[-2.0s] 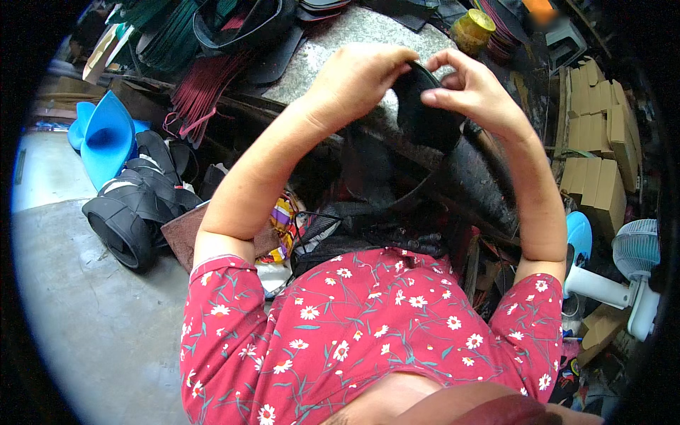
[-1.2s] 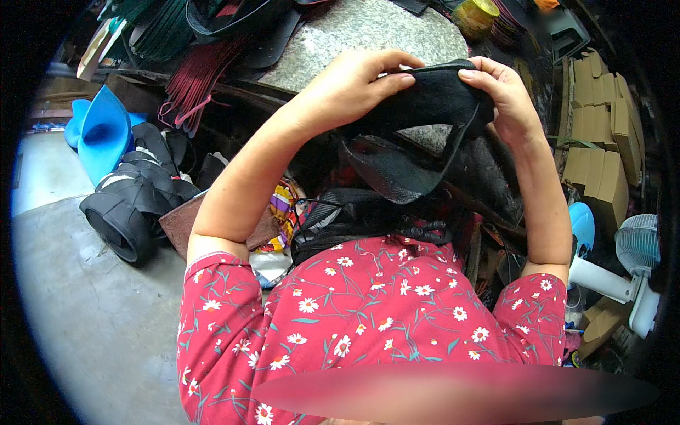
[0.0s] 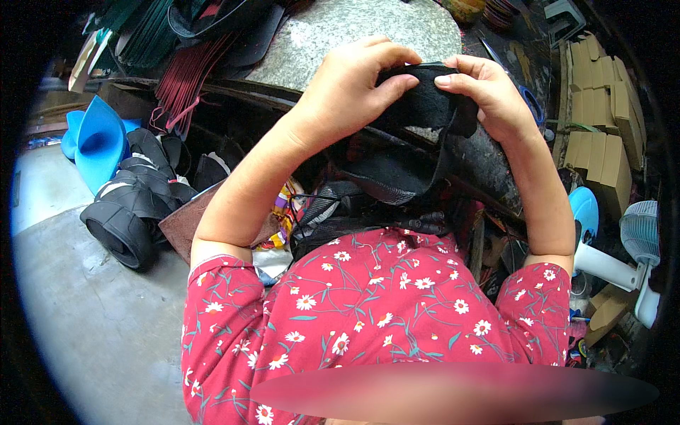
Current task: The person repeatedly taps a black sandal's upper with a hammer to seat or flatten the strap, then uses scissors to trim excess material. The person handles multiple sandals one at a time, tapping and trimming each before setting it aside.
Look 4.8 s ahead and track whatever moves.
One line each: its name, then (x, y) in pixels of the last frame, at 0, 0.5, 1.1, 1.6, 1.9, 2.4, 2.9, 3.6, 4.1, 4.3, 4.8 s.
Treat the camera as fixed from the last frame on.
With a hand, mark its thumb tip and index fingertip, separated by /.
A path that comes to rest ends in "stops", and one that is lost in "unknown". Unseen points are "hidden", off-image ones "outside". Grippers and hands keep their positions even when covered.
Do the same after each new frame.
black leather sandal upper: (414, 119) (412, 122) (409, 114) (422, 88) (421, 111) (416, 88) (407, 98) (409, 108) (405, 116) stops
left hand: (407, 80)/(406, 63) (412, 86)/(410, 72) (404, 83)/(398, 68) (389, 53)/(377, 40) (405, 51)/(399, 40) (400, 63)/(394, 45) (393, 72)/(389, 69) (403, 92)/(387, 81) (403, 85)/(391, 94) (403, 87)/(397, 98) (385, 68)/(388, 80)
right hand: (438, 81)/(429, 75) (437, 89)/(429, 87) (445, 62)/(448, 56) (450, 39)/(451, 38) (422, 54)/(427, 43) (414, 43)/(412, 36) (415, 61)/(410, 47) (419, 73)/(419, 67) (414, 78)/(418, 68) (418, 81)/(417, 70) (427, 79)/(427, 70)

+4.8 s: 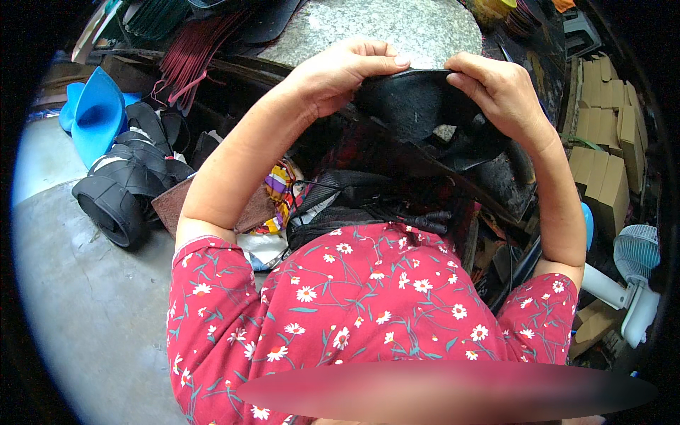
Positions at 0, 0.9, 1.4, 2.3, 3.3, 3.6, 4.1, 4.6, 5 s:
black leather sandal upper: (425, 112) (433, 116) (431, 104) (428, 112) (409, 65) (397, 94) (415, 100) (401, 89) (398, 92)
left hand: (407, 61)/(408, 74) (424, 84)/(412, 77) (407, 84)/(407, 64) (411, 84)/(401, 71) outside (421, 35)/(404, 52) (384, 76)/(371, 76) (382, 53)/(368, 48) (379, 62)/(371, 48)
right hand: (449, 79)/(449, 69) (446, 81)/(450, 73) (455, 72)/(455, 69) (446, 79)/(447, 75) outside (479, 69)/(464, 50) (476, 58)/(463, 64) (465, 67)/(461, 37) (438, 122)/(420, 92)

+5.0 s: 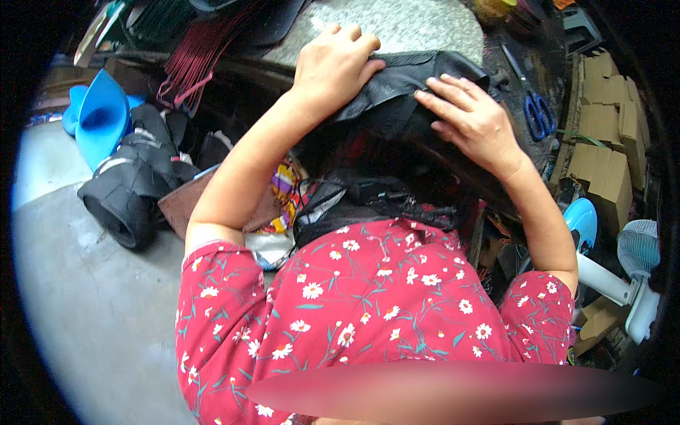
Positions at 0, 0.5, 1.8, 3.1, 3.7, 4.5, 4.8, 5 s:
black leather sandal upper: (402, 93) (408, 101) (417, 103) (425, 97) (426, 97) (425, 104) (426, 104) (412, 101)
hammer with wooden handle: (497, 83) (497, 83) (497, 83) (504, 106) (472, 47) (465, 57) stops
left hand: (382, 64)/(374, 50) (421, 61)/(416, 54) (422, 70)/(426, 66) (417, 68)/(424, 64) (418, 69)/(425, 65) (418, 66)/(418, 64) (421, 65)/(420, 59) (407, 53)/(394, 43)
right hand: (441, 122)/(423, 93) (438, 108)/(435, 80) (462, 83)/(462, 58) (511, 128)/(523, 114) (492, 72)/(491, 44) (482, 85)/(481, 56) (483, 84)/(486, 55) (479, 89)/(481, 60)

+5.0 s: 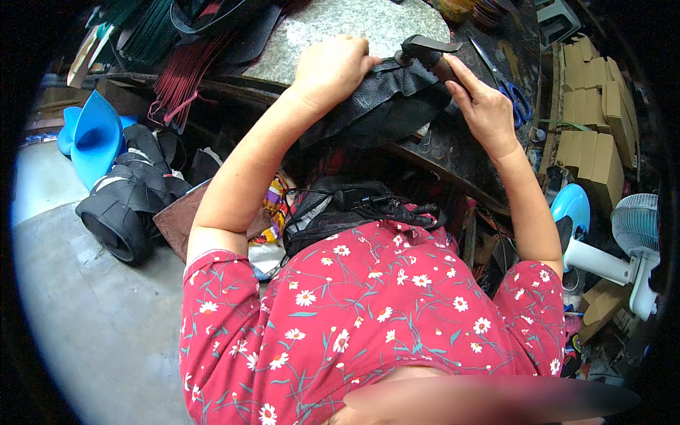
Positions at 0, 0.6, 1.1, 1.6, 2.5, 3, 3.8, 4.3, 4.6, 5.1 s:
black leather sandal upper: (385, 104) (388, 100) (383, 100) (388, 111) (396, 106) (402, 91) (392, 96) (409, 89) (407, 83) (396, 87)
hammer with wooden handle: (433, 57) (450, 37) (473, 112) (480, 133) stops
left hand: (376, 59)/(363, 50) (379, 64)/(363, 57) (388, 61)/(374, 57) (406, 75)/(397, 73) (419, 86)/(371, 91) (403, 69)/(372, 70) (419, 63)/(386, 64) (395, 47)/(396, 56) (392, 60)/(401, 66) (404, 49)/(401, 58)
right hand: (448, 85)/(447, 57) (461, 72)/(459, 47) (488, 127)/(488, 104) (422, 74)/(418, 89) (448, 81)/(456, 81) (466, 65)/(451, 65) (434, 58)/(437, 59) (455, 39)/(438, 40) (453, 40)/(445, 41) (414, 51)/(422, 54)

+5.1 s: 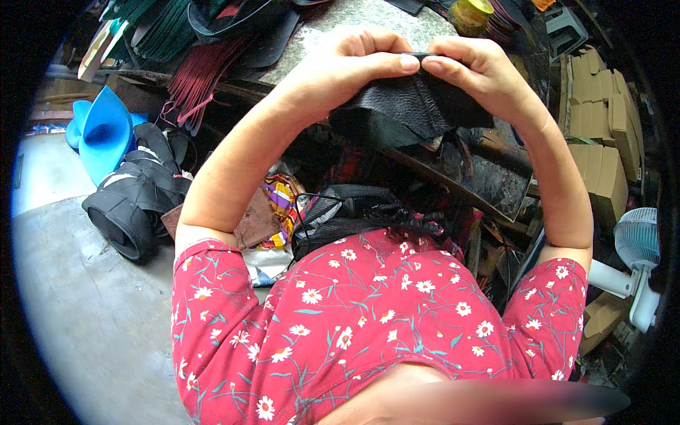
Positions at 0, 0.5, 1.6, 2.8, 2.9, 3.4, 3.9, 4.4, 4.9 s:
black leather sandal upper: (409, 104) (447, 34) (396, 34) (394, 31) (389, 39) (394, 55) (419, 42) (407, 50) (386, 58)
hammer with wooden handle: (489, 153) (489, 153) (442, 45) (428, 62) (442, 56) (454, 62) (448, 69) (490, 51) (496, 46)
left hand: (419, 68)/(415, 76) outside (391, 26)/(357, 6) (365, 14)/outside (348, 7)/(356, 6) (349, 31)/(354, 38) (407, 29)/(401, 29) (368, 20)/(361, 19) (347, 67)/(340, 56)
right hand: (428, 69)/(435, 71) (486, 40)/(476, 20) (469, 58)/(466, 37) (449, 89)/(447, 67) (464, 82)/(462, 60) (475, 85)/(473, 61) (475, 91)/(474, 69) (480, 90)/(481, 65) (484, 84)/(483, 59)

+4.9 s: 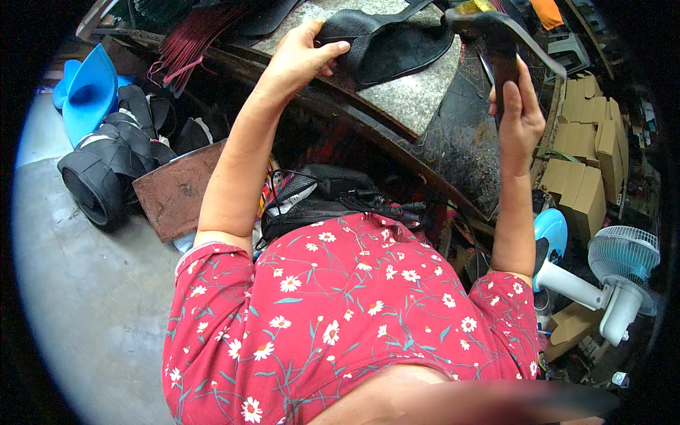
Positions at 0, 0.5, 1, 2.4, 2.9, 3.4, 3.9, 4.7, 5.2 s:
black leather sandal upper: (388, 45) (404, 39) (397, 47) (402, 48) (402, 48) (401, 46) (399, 48) (409, 28) (405, 34)
hammer with wooden handle: (501, 48) (437, 70) (431, 77) (461, 47) (450, 56) (435, 75) (482, 61) (433, 49) (438, 64)
left hand: (346, 48)/(341, 37) (372, 35)/(367, 36) (367, 49)/(349, 50) (354, 70)/(334, 60) (354, 67)/(336, 58) (349, 68)/(330, 52) (346, 70)/(328, 57) outside (377, 51)/(370, 5)
right hand: (482, 83)/(485, 59) (448, 102)/(451, 77) (449, 101)/(451, 75) (471, 90)/(473, 65) (453, 96)/(457, 65) (452, 103)/(455, 76) (482, 93)/(488, 68) (450, 82)/(454, 62) (452, 90)/(455, 64)

